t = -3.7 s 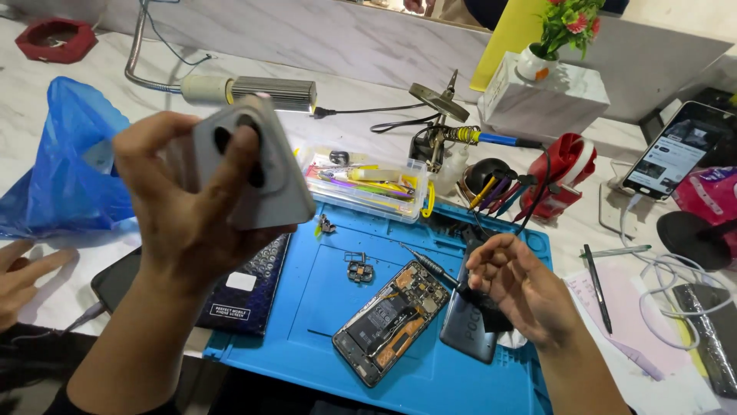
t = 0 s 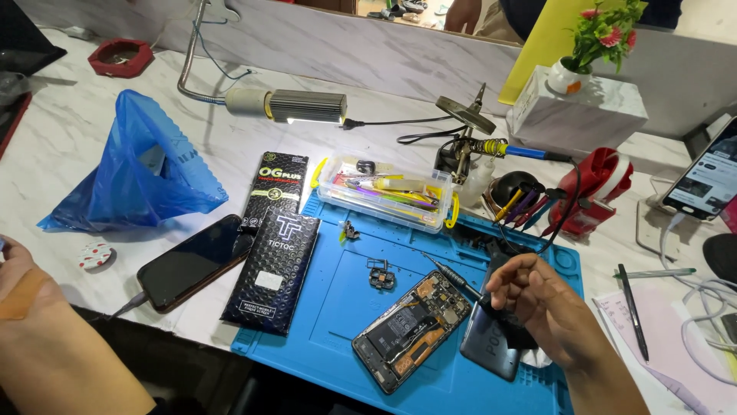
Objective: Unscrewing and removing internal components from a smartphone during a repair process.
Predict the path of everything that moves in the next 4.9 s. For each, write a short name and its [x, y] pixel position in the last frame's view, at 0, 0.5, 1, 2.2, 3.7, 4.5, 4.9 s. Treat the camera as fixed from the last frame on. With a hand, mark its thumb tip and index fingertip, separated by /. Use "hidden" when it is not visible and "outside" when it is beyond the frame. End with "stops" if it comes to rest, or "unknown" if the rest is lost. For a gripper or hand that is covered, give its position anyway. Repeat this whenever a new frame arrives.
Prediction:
opened smartphone with exposed battery and board: [411, 330] [411, 330] [411, 330] [411, 330] [422, 323] [453, 310] [453, 310]
metal precision screwdriver: [472, 292] [474, 291] [475, 293] [464, 278] [496, 273] hidden hidden
right hand: [529, 274]/[505, 275] [531, 275]/[506, 276] [527, 268]/[508, 251] [469, 290]/[469, 278] [494, 277]/[479, 267] [503, 276]/[490, 266] [495, 285]/[492, 264]

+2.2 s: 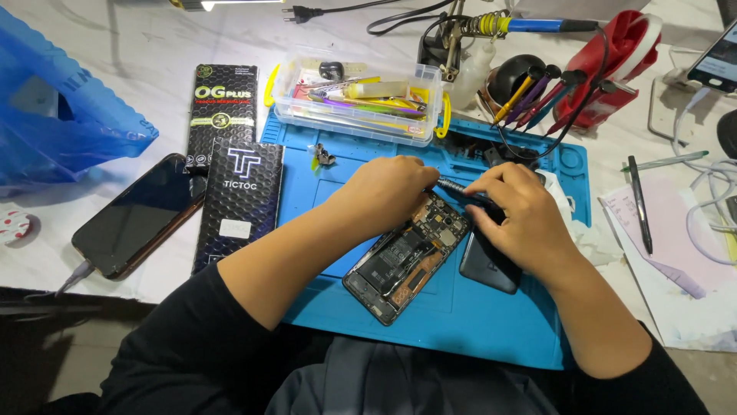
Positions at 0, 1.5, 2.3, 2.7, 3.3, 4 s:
opened smartphone with exposed battery and board: [407, 257] [419, 254] [453, 233] [453, 233] [459, 231] [451, 197]
metal precision screwdriver: [463, 194] [501, 185] hidden hidden [580, 175] [583, 182]
left hand: [417, 195]/[423, 193] [445, 180]/[454, 192] [453, 173]/[466, 172] [465, 185]/[472, 169] [472, 196]/[452, 160] [460, 163]/[445, 143]
right hand: [468, 207]/[468, 193] [499, 189]/[480, 179] [511, 187]/[494, 176] [501, 199]/[496, 174] [555, 169]/[542, 161] [548, 181]/[566, 170]

